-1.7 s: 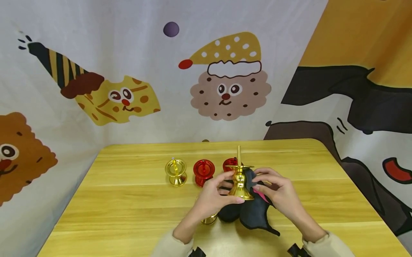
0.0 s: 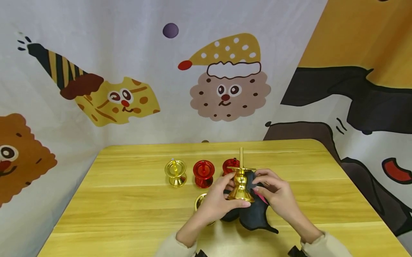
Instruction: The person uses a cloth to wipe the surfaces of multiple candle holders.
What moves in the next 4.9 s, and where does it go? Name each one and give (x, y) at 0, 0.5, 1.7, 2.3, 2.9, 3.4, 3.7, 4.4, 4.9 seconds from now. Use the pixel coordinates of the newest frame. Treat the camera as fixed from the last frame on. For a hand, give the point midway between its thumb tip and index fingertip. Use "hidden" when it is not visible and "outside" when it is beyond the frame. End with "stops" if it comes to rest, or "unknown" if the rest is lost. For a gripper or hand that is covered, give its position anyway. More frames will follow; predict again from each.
gold candle holder: (241, 182) (242, 183) (237, 185) (181, 186) (170, 214) (169, 216) (166, 213) stops
dark gray and pink cloth: (253, 211) (253, 212) (255, 211) (254, 191) (255, 192) (257, 194) (260, 195) (268, 199) (268, 202)
left hand: (244, 187) (242, 187) (236, 176) (178, 183) (166, 211) (161, 210) (154, 193) (209, 161) (230, 153)
right hand: (255, 187) (256, 187) (254, 191) (274, 177) (278, 179) (281, 181) (284, 183) (292, 187) (291, 191)

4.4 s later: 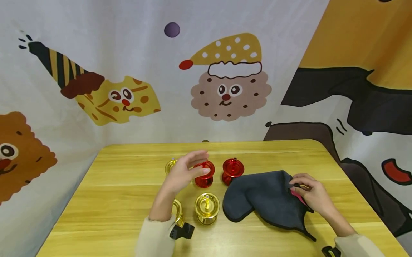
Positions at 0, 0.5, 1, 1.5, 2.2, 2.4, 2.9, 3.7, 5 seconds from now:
dark gray and pink cloth: (268, 199) (268, 202) (268, 204) (268, 204) (268, 202) (268, 192) (277, 174) (256, 189) (253, 192)
red candle holder: (233, 171) (233, 171) (233, 171) (233, 171) (230, 170) (234, 166) (244, 164) (239, 170) (238, 171)
left hand: (210, 161) (231, 153) (228, 157) (228, 162) (229, 163) (233, 160) (241, 157) (237, 162) (239, 166)
right hand: (292, 187) (291, 191) (289, 192) (289, 192) (290, 189) (294, 180) (289, 158) (254, 165) (249, 167)

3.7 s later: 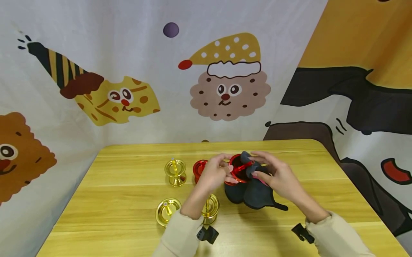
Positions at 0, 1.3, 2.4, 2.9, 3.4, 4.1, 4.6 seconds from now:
red candle holder: (238, 170) (238, 171) (238, 177) (239, 179) stops
left hand: (236, 162) (238, 166) (237, 166) (238, 168) (238, 169) (237, 171) (240, 172)
right hand: (253, 164) (248, 167) (251, 170) (247, 175) (248, 174) (261, 166) (254, 179)

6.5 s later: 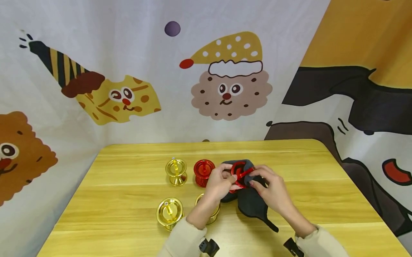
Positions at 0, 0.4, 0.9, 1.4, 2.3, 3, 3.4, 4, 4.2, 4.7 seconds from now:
dark gray and pink cloth: (250, 197) (253, 196) (262, 196) (252, 195) (253, 195) (248, 196) (246, 197) (249, 192) stops
red candle holder: (239, 177) (241, 178) (246, 189) (237, 171) (242, 171) (240, 170) (238, 171) (237, 171) (239, 169) (236, 172)
left hand: (239, 174) (238, 173) (244, 176) (232, 163) (242, 175) (241, 173) (240, 174) (243, 175) (240, 174) (242, 178)
right hand: (252, 181) (254, 179) (258, 176) (261, 178) (257, 170) (253, 173) (251, 174) (248, 175) (253, 173) (246, 177)

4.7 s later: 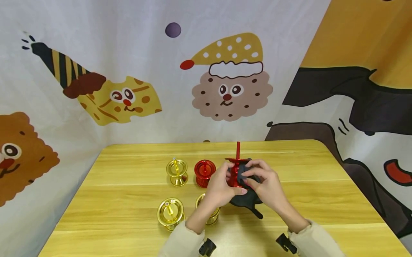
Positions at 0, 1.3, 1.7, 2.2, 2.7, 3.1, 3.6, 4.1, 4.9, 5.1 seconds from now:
dark gray and pink cloth: (247, 193) (246, 197) (245, 198) (247, 198) (249, 186) (255, 183) (286, 174) (281, 184) (276, 186) (276, 187)
red candle holder: (236, 173) (236, 176) (240, 174) (240, 175) (243, 175) (240, 173) (230, 164) (232, 172) stops
left hand: (242, 178) (241, 179) (240, 178) (237, 172) (233, 160) (230, 161) (224, 158) (226, 167) stops
right hand: (246, 178) (249, 179) (253, 176) (255, 176) (259, 175) (271, 171) (307, 159) (291, 171) (281, 177) (280, 177)

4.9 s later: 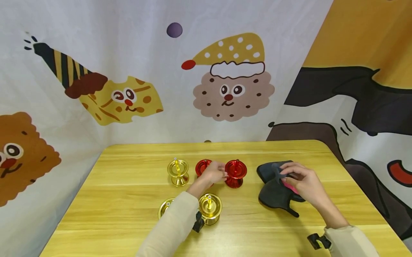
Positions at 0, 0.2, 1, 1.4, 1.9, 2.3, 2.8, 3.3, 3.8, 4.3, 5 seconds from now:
dark gray and pink cloth: (277, 187) (277, 188) (277, 189) (277, 189) (277, 189) (276, 189) (278, 188) (269, 180) (256, 196) (249, 195) (251, 198)
red candle holder: (203, 168) (203, 168) (203, 168) (203, 168) (204, 176) (207, 173) (216, 163) (238, 172) (242, 179) (238, 178) (237, 180)
left hand: (227, 171) (229, 168) (200, 153) (198, 163) (201, 167) (204, 166) (210, 153) (231, 163) (238, 171) (236, 173) (239, 177)
right hand: (283, 177) (282, 178) (282, 180) (281, 181) (281, 181) (281, 181) (285, 175) (279, 161) (256, 172) (246, 174) (244, 177)

